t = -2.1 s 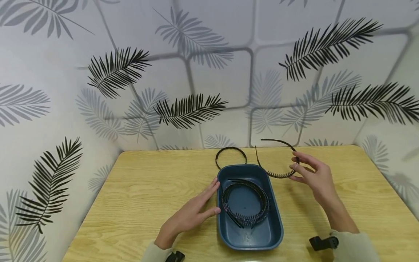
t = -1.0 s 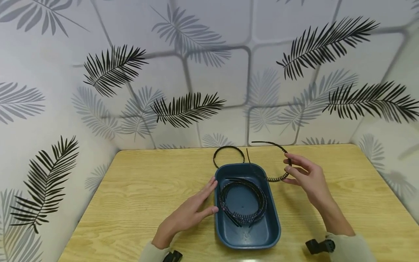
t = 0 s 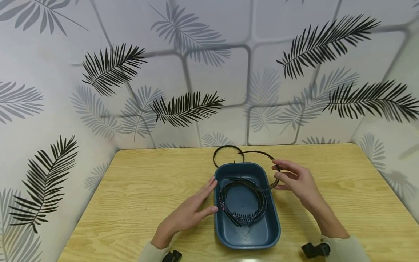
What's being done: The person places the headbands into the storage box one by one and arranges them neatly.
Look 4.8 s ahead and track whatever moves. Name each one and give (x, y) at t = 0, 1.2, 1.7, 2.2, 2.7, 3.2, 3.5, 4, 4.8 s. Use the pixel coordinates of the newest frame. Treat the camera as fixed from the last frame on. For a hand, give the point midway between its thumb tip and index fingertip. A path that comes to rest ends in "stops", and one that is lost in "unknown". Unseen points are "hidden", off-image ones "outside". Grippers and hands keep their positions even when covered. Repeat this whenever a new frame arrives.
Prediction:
black comb-toothed headband: (258, 171) (248, 183) (245, 191) (244, 195) (244, 197) (244, 197) (243, 197) (244, 191) (243, 192)
right hand: (269, 164) (260, 172) (255, 176) (254, 179) (253, 182) (255, 185) (257, 184) (258, 183) (259, 175)

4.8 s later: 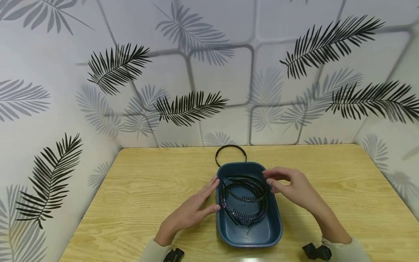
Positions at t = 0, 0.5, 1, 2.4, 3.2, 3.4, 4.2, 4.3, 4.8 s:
right hand: (261, 174) (257, 155) (244, 139) (239, 145) (239, 151) (239, 151) (237, 148) (236, 147) (238, 142)

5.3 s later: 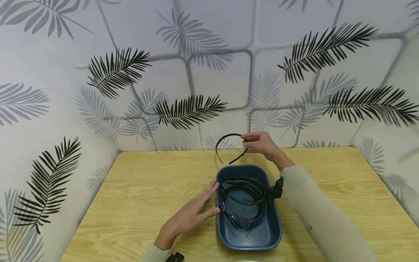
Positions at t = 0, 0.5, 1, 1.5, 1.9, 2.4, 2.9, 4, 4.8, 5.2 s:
thin black headband: (232, 147) (233, 145) (237, 148) (240, 152) (240, 157) (242, 164) (244, 172) (246, 183) (246, 188) (246, 193)
right hand: (242, 140) (244, 140) (248, 143) (251, 146) (251, 152) (254, 158) (256, 165) (257, 174) (256, 178) (255, 182)

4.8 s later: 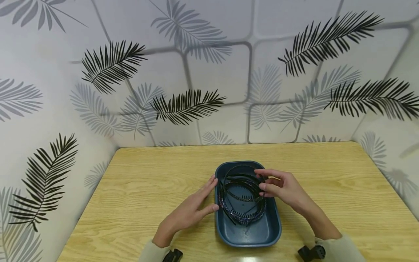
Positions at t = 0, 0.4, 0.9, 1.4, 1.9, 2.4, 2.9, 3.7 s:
thin black headband: (245, 185) (245, 189) (246, 193) stops
right hand: (255, 174) (254, 178) (255, 181) (255, 182) (255, 182) (256, 182) (260, 176) (277, 165)

